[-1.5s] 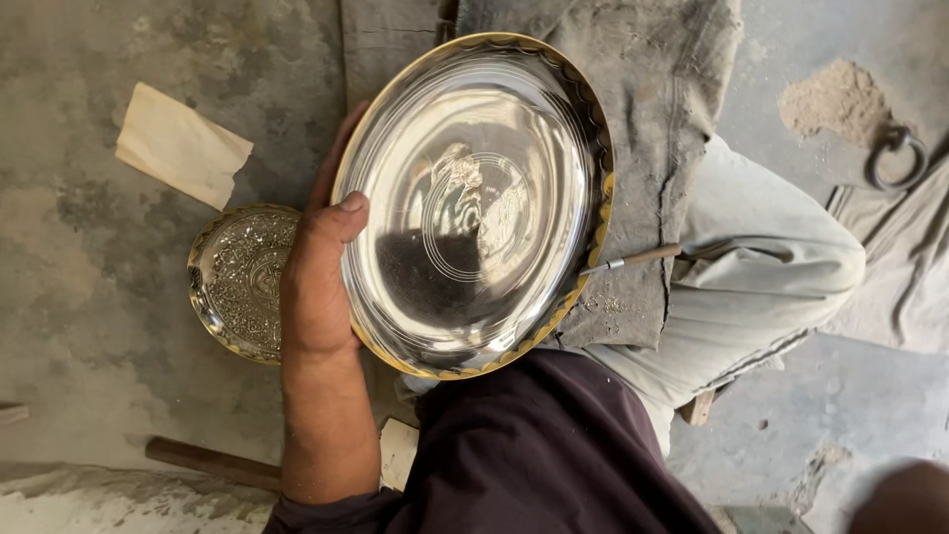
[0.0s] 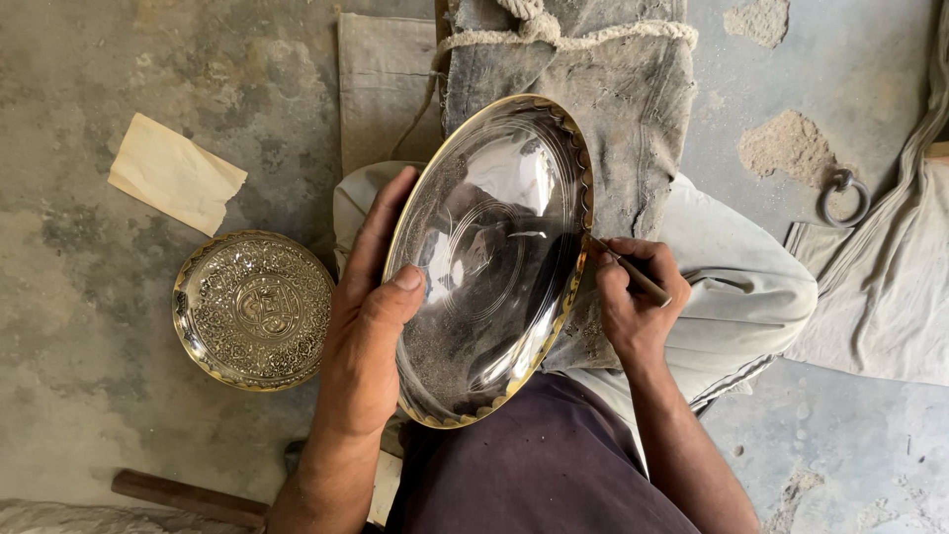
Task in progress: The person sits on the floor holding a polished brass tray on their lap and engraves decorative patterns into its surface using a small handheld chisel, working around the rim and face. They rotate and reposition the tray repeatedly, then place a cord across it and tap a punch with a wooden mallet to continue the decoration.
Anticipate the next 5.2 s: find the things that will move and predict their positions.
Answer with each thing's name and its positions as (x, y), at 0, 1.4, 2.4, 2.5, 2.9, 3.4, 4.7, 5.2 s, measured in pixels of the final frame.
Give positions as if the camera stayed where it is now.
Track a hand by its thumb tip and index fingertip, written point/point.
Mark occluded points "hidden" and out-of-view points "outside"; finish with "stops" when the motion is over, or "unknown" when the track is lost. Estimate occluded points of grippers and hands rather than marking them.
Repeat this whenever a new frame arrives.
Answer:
polished metal tray with brass scalloped rim: (488, 261) (469, 246) (470, 245) (469, 244) (468, 245) (470, 244) (471, 250) (471, 254)
small engraving chisel: (633, 273) (634, 263) (620, 289) (620, 289) (627, 286) (615, 309) (608, 330) (606, 334)
left hand: (409, 272)/(403, 177) (376, 256)/(379, 165) (380, 262)/(383, 179) (382, 264)/(384, 181) (378, 262)/(382, 178) (383, 269)/(381, 186) (380, 282)/(375, 198) (381, 287)/(379, 201)
right hand: (617, 262)/(615, 250) (623, 264)/(614, 259) (615, 284)/(606, 277) (614, 285)/(605, 276) (620, 284)/(613, 284) (604, 301)/(603, 295) (597, 319)/(594, 316) (595, 330)/(588, 323)

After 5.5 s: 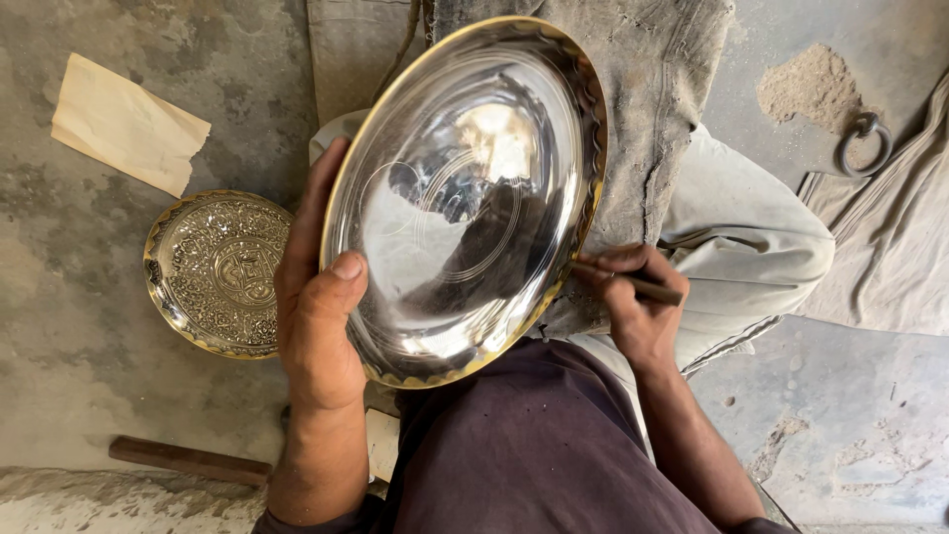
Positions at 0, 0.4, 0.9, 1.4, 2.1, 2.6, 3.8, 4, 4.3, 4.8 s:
polished metal tray with brass scalloped rim: (464, 203) (459, 209) (466, 212) (478, 212) (484, 213) (488, 215) (484, 212) (488, 214) (493, 213) (496, 213)
small engraving chisel: (630, 282) (640, 240) (634, 243) (636, 239) (641, 258) (625, 266) (630, 274) (621, 285) stops
left hand: (349, 267)/(335, 160) (380, 335)/(338, 244) (392, 355)/(335, 273) (397, 364)/(345, 284) (405, 368)/(351, 287) (409, 371)/(353, 287) (404, 367)/(350, 282) (411, 371)/(366, 280) (412, 374)/(354, 288) (414, 368)/(354, 291)
right hand: (613, 275)/(602, 273) (626, 233)/(621, 224) (625, 232)/(622, 225) (621, 232)/(614, 225) (625, 246)/(620, 239) (613, 252)/(610, 245) (613, 264)/(606, 258) (605, 276)/(602, 267) (604, 276)/(600, 266) (601, 282)/(599, 274)

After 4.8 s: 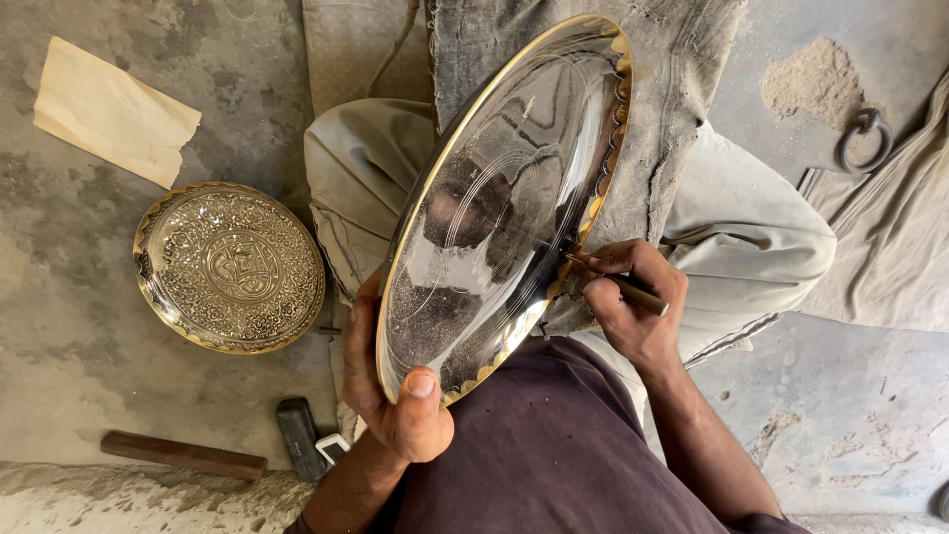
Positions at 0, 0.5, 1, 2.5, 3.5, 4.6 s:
polished metal tray with brass scalloped rim: (503, 211) (490, 201) (499, 217) (519, 200) (520, 202) (527, 208)
small engraving chisel: (620, 285) (639, 259) (665, 201) (666, 202) (656, 226) (650, 247)
left hand: (418, 371)/(356, 293) (433, 373)/(378, 310) (465, 368)/(399, 272) (480, 366)/(418, 286) (477, 365)/(406, 269) (483, 368)/(421, 266)
right hand: (605, 278)/(602, 270) (623, 246)/(619, 241) (643, 196)/(638, 188) (648, 204)/(637, 190) (640, 223)/(633, 211) (636, 243)/(630, 232)

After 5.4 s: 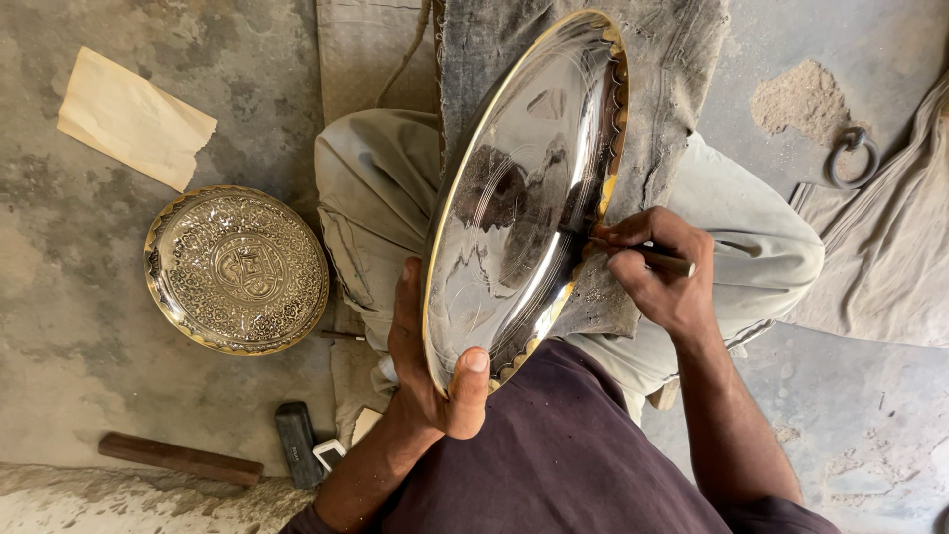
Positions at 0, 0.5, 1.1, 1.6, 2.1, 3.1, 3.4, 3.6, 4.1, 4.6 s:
polished metal tray with brass scalloped rim: (523, 205) (521, 211) (527, 214) (522, 222) (519, 247) (509, 236) (492, 236) (498, 242) (546, 248) (552, 241)
small engraving chisel: (644, 254) (636, 274) (631, 278) (636, 288) (626, 300) (637, 294) (667, 253) (657, 240) (675, 238) (674, 239)
left hand: (475, 353)/(418, 257) (471, 361)/(409, 269) (473, 362)/(414, 279) (471, 370)/(427, 293) (481, 391)/(451, 312) (481, 393)/(457, 324) (466, 393)/(445, 320) (440, 350)/(443, 288) (488, 365)/(453, 256) (498, 361)/(459, 251)
right hand: (632, 250)/(626, 245) (619, 263)/(615, 256) (616, 271)/(612, 263) (619, 276)/(614, 272) (612, 288)/(607, 281) (621, 284)/(612, 279) (648, 228)/(647, 224) (648, 226)/(650, 217) (664, 231)/(659, 220) (664, 232)/(660, 220)

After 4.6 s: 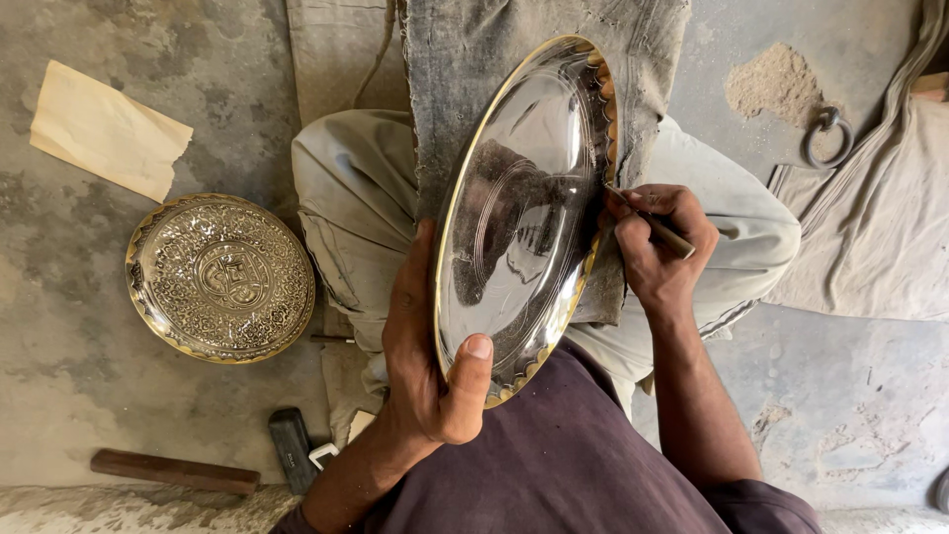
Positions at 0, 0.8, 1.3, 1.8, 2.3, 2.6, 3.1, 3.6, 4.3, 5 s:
polished metal tray with brass scalloped rim: (525, 221) (521, 221) (517, 222) (519, 220) (519, 221) (521, 222) (515, 217) (470, 203) (494, 198) (541, 169)
small engraving chisel: (651, 221) (657, 222) (652, 229) (648, 242) (650, 250) (643, 262) (643, 270) (683, 264) (646, 252) (646, 242)
left hand: (477, 342)/(434, 236) (467, 343)/(421, 238) (464, 341)/(418, 237) (468, 340)/(422, 235) (465, 342)/(421, 241) (466, 344)/(422, 246) (453, 338)/(415, 233) (377, 294)/(373, 256) (372, 244)/(383, 207) (505, 336)/(512, 306)
right hand: (641, 215)/(637, 203) (642, 220)/(636, 216) (640, 225)/(630, 216) (635, 235)/(630, 228) (636, 245)/(631, 239) (633, 254)/(623, 249) (627, 267)/(620, 258) (661, 250)/(658, 242) (630, 229)/(616, 218) (630, 218)/(654, 198)

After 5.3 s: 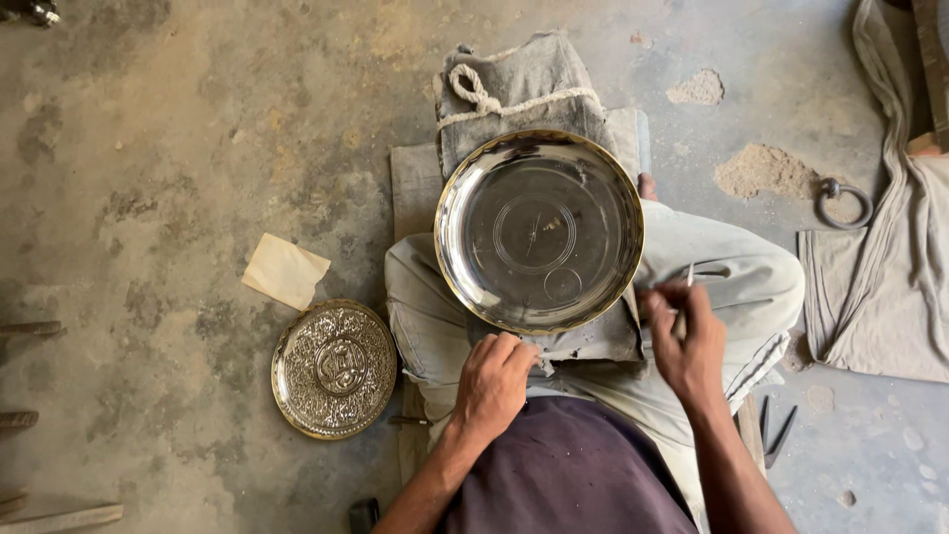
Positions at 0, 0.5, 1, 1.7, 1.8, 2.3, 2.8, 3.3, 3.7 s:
polished metal tray with brass scalloped rim: (538, 231) (538, 231) (537, 230) (535, 115) (537, 113) (537, 137) (536, 248) (532, 238) (532, 238)
small engraving chisel: (685, 306) (630, 351) (665, 249) (695, 73) (696, 71) (700, 113) (656, 232) (695, 243) (757, 317)
left hand: (531, 360)/(533, 355) (513, 347)/(520, 338) (445, 278)/(460, 275) (407, 72)/(420, 60) (409, 69)/(419, 55) (403, 112)/(416, 103) (472, 327)/(477, 314) (441, 324)/(454, 310) (435, 233)/(438, 210)
right hand: (647, 301)/(657, 291) (610, 360)/(608, 346) (627, 268)/(633, 260) (655, 65)/(661, 63) (659, 64)/(664, 57) (669, 92)/(669, 99) (620, 239)/(644, 220) (657, 243)/(689, 231) (752, 290)/(743, 291)

